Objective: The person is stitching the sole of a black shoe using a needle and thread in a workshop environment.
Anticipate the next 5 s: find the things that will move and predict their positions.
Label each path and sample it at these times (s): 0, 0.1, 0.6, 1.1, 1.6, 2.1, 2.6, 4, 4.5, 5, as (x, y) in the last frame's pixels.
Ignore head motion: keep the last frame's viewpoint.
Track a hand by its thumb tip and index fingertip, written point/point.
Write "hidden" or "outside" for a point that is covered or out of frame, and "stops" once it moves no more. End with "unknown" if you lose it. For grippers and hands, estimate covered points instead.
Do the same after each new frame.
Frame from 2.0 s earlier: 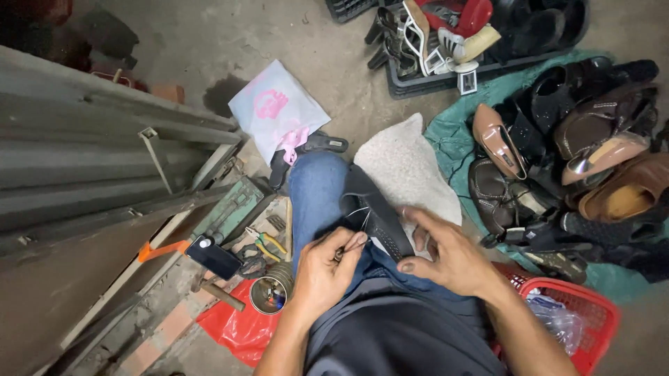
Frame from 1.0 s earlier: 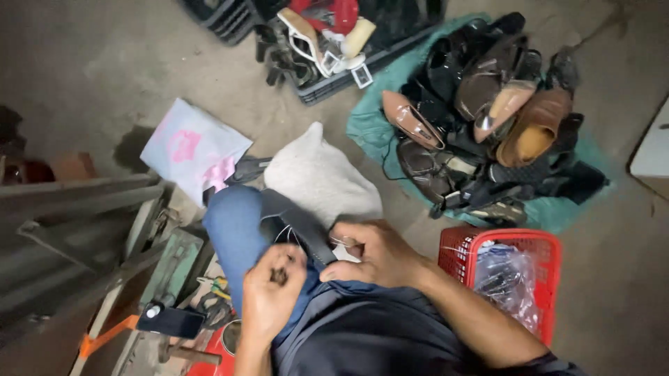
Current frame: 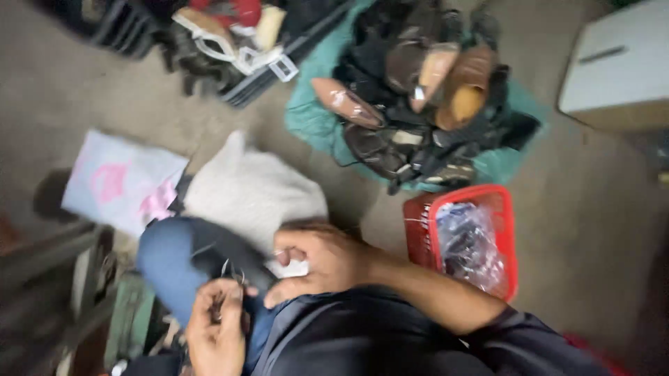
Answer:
black sandal with white stitching: (232, 259) (238, 260) (245, 252) (257, 238) (269, 222) (270, 221) (252, 246) (228, 264) (226, 269) (232, 271)
stitching awl needle: (221, 292) (215, 306) (238, 307) (245, 280) (242, 270) (255, 246) (239, 259) hidden hidden (196, 327)
white thread: (236, 274) (236, 278) (296, 233) (256, 251) (259, 236) (259, 236) hidden hidden (241, 249) (206, 295)
left hand: (234, 291)/(236, 289) (237, 292)/(241, 295) (252, 286)/(259, 286) (253, 270)/(256, 262) (247, 307)/(235, 275) (261, 284)/(254, 252) (229, 292)/(237, 262) (221, 268)/(226, 279) (215, 276)/(220, 287) (217, 321)/(190, 360)
right hand: (272, 291)/(288, 263) (289, 224)/(307, 237) (304, 277)/(275, 236) (307, 258)/(315, 241) (302, 216)/(317, 231) (303, 218)/(322, 236) (278, 265)/(274, 236) (254, 265)/(235, 261) (254, 257)/(231, 242) (280, 259)/(263, 265)

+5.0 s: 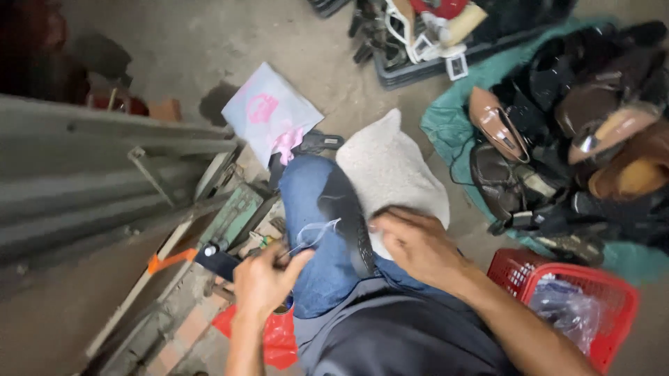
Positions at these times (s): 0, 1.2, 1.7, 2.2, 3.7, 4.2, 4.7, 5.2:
black sandal with white stitching: (348, 221) (366, 210) (367, 214) (369, 210) (399, 185) (406, 183) (401, 172) (397, 181)
stitching awl needle: (293, 251) (341, 225) (338, 249) hidden hidden (375, 225) (384, 222) (391, 202)
white thread: (316, 230) (357, 213) (466, 184) hidden hidden (386, 189) stops
left hand: (310, 255)/(277, 273) (350, 222)/(349, 220) (355, 237)/(356, 241) (347, 247)/(361, 232) (413, 248)/(405, 251) (365, 240)/(371, 228) (367, 257)/(373, 240) (373, 236)/(383, 215)
right hand: (392, 233)/(375, 231) (391, 255)/(401, 237) (495, 166)/(491, 177) (397, 251)/(388, 209) (426, 205)/(433, 192) (434, 201)/(440, 196) (437, 199)/(432, 208) (434, 205)/(439, 237)

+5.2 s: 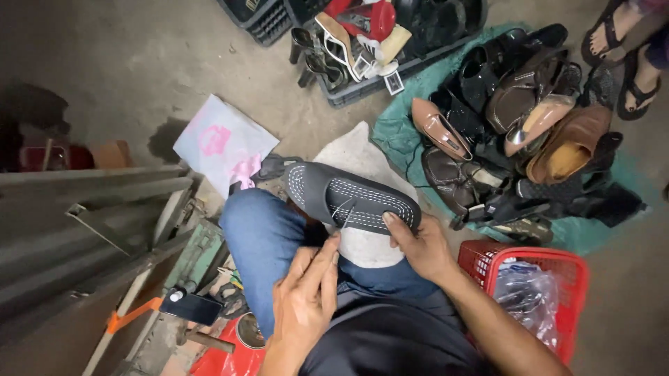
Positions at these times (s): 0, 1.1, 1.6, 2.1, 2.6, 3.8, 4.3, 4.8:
black sandal with white stitching: (351, 200) (326, 236) (319, 235) (317, 241) (314, 243) (307, 244) (329, 238) (332, 235)
stitching awl needle: (344, 223) hidden hidden hidden hidden (295, 268) (300, 271) (314, 254)
white thread: (341, 207) hidden hidden hidden (328, 235) (306, 248) (317, 251) (323, 241)
left hand: (331, 260)/(337, 237) (290, 269)/(294, 271) (302, 256)/(310, 241) (310, 247)/(305, 255) (307, 257)/(305, 256) (305, 269)/(306, 265) (302, 261)/(301, 278) (317, 252)/(318, 252)
right hand: (388, 218)/(398, 247) (343, 269)/(344, 239) (341, 274)/(347, 238) (349, 246)/(349, 245) (337, 242)/(326, 234) (320, 298)/(321, 227) (347, 275)/(377, 261) (355, 274)/(386, 264)

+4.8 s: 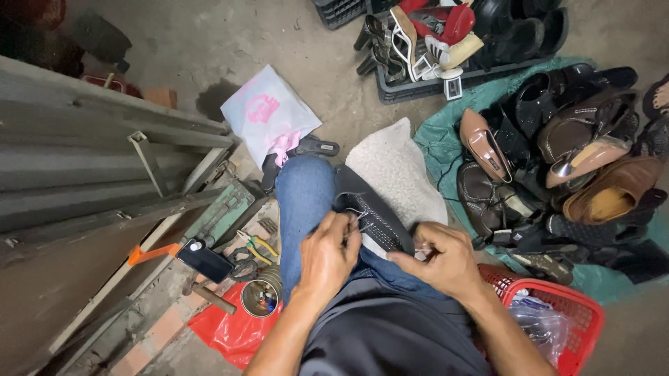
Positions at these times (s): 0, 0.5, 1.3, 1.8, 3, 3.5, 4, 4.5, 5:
black sandal with white stitching: (373, 212) (369, 219) (381, 214) (385, 206) (386, 201) (363, 208) (355, 216) (353, 219) (339, 223)
stitching awl needle: (350, 227) (344, 250) (345, 239) (382, 219) (379, 212) hidden hidden hidden (297, 242)
white thread: (361, 217) (363, 231) (365, 229) hidden hidden hidden hidden (368, 209) (360, 219)
left hand: (354, 225)/(354, 226) (358, 241)/(362, 232) (364, 228)/(370, 231) (373, 234)/(383, 222) (364, 239)/(378, 215) (348, 223)/(361, 217) (351, 222)/(345, 228) (349, 225)/(344, 231) (321, 244)/(298, 234)
right hand: (389, 254)/(421, 252) (449, 209)/(454, 199) (393, 261)/(397, 203) (420, 216)/(424, 234) (417, 214)/(420, 223) (369, 242)/(385, 226) (406, 211)/(408, 198) (385, 222)/(376, 208) (378, 228)/(374, 196)

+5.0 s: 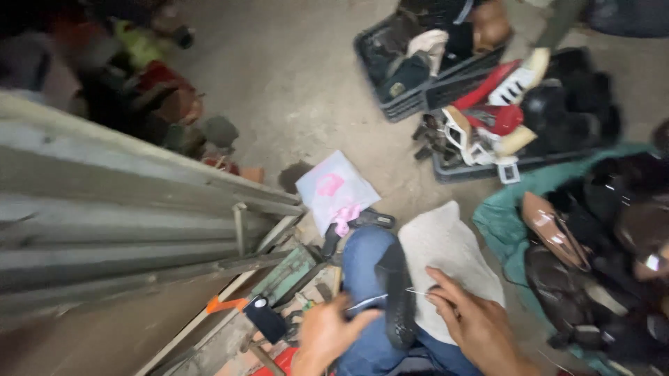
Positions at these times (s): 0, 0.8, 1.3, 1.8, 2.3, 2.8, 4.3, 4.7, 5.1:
black sandal with white stitching: (396, 292) (405, 288) (426, 285) (427, 284) (422, 286) (425, 285) (420, 291) (422, 291) (437, 284)
stitching awl needle: (355, 307) (385, 310) (396, 327) (392, 323) (414, 316) (390, 299) (394, 314) (391, 308) (413, 308)
white thread: (416, 291) (401, 297) (416, 297) (420, 292) (414, 295) (415, 292) (533, 322) (450, 303) hidden
left hand: (377, 312)/(356, 299) (398, 309)/(397, 296) (409, 317)/(411, 316) (409, 313)/(418, 302) (404, 307)/(404, 275) (415, 293)/(397, 264) (417, 306)/(389, 267) (417, 303)/(393, 263) (429, 302)/(422, 269)
right hand: (435, 302)/(430, 270) (403, 353)/(412, 286) (437, 330)/(445, 309) (436, 332)/(447, 308) (428, 339)/(446, 315) (429, 338)/(447, 316) (572, 326)/(566, 348) (443, 356)/(446, 293) (470, 337)/(461, 304)

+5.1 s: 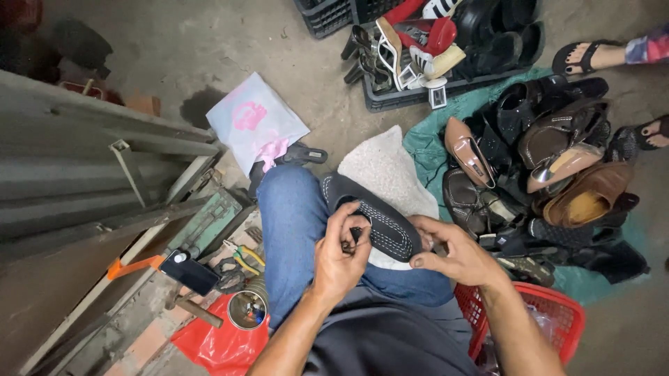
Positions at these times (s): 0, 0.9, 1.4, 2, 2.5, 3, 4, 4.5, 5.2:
black sandal with white stitching: (371, 217) (378, 214) (376, 206) (375, 203) (362, 208) (345, 214) (334, 224) (340, 219) (355, 217)
stitching awl needle: (348, 244) (337, 233) (369, 218) (369, 218) (359, 220) (326, 233) (271, 257) (292, 261) (309, 235)
white thread: hidden hidden hidden hidden hidden hidden (313, 234) (334, 226) (344, 220)
left hand: (363, 236)/(357, 204) (341, 240)/(341, 223) (353, 246)/(363, 223) (351, 249)/(364, 224) (346, 232)/(358, 222) (330, 226)/(333, 226) (301, 257)/(276, 258) (315, 247)/(305, 266) (332, 221)/(328, 225)
right hand: (404, 264)/(394, 233) (413, 237)/(414, 243) (404, 220)/(415, 238) (401, 221)/(410, 237) (363, 243)/(377, 228) (410, 207)/(423, 184) (372, 232)/(367, 210) (422, 257)/(413, 273) (365, 268)/(378, 235)

